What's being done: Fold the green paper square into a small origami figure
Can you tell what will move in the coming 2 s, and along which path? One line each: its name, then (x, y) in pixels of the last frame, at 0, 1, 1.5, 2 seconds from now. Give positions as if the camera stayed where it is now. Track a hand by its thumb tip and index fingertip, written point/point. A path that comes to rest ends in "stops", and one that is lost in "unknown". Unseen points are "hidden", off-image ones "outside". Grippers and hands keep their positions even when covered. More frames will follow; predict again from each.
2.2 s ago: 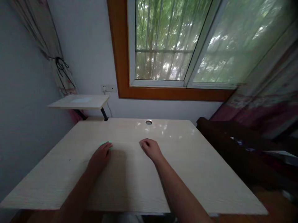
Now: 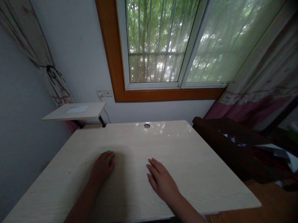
right hand: (152, 174)/(147, 166) (152, 174)/(147, 166) (152, 175)/(147, 166) (153, 164)/(148, 157)

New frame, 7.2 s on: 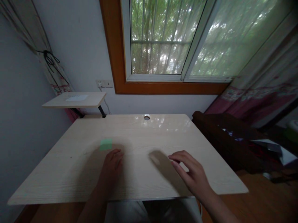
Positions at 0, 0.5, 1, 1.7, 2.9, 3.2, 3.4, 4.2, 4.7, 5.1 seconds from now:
left hand: (120, 160)/(123, 154) (111, 152)/(109, 144) (110, 153)/(108, 145) (110, 152)/(109, 145) (110, 152)/(109, 145) (117, 153)/(118, 144) (131, 155)/(133, 142) (135, 158)/(137, 144) (137, 158)/(139, 143) (138, 155)/(140, 141)
right hand: (176, 165)/(171, 160) (163, 160)/(160, 151) (164, 156)/(161, 149) (165, 155)/(162, 150) (165, 155)/(162, 150) (162, 157)/(159, 148) (154, 156)/(152, 142) (140, 158)/(138, 143) (141, 159)/(140, 142) (141, 157)/(141, 141)

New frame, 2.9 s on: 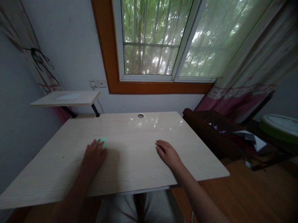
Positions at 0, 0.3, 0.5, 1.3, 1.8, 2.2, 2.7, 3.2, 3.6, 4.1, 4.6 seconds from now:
left hand: (105, 149)/(104, 142) (112, 150)/(113, 141) (126, 150)/(127, 137) (130, 153)/(132, 139) (132, 153)/(133, 139) (133, 150)/(135, 137) unknown
right hand: (159, 148)/(156, 144) (156, 149)/(153, 142) (148, 149)/(146, 136) (135, 152)/(133, 138) (136, 153)/(134, 138) stops

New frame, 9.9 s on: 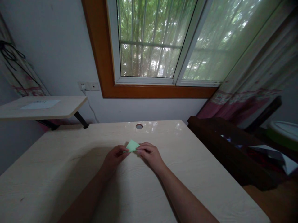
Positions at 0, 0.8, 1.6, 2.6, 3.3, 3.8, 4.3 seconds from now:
green paper square: (133, 146) (133, 150) (132, 155) (134, 153) stops
left hand: (128, 154)/(128, 152) (130, 156)/(127, 156) (129, 154)/(129, 156) (130, 155)/(129, 159) (129, 154)/(128, 156) (130, 154)/(129, 157) (126, 150)/(127, 153)
right hand: (138, 151)/(136, 150) (137, 150)/(139, 150) (135, 154)/(137, 153) (137, 152)/(138, 142) (135, 155)/(135, 144) stops

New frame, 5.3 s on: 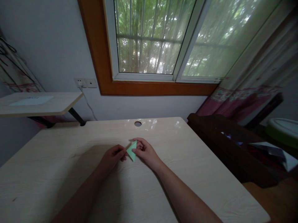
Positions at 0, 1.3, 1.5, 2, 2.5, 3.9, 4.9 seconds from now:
left hand: (126, 150)/(126, 155) (127, 153)/(126, 156) (126, 152)/(127, 156) (129, 156)/(127, 156) stops

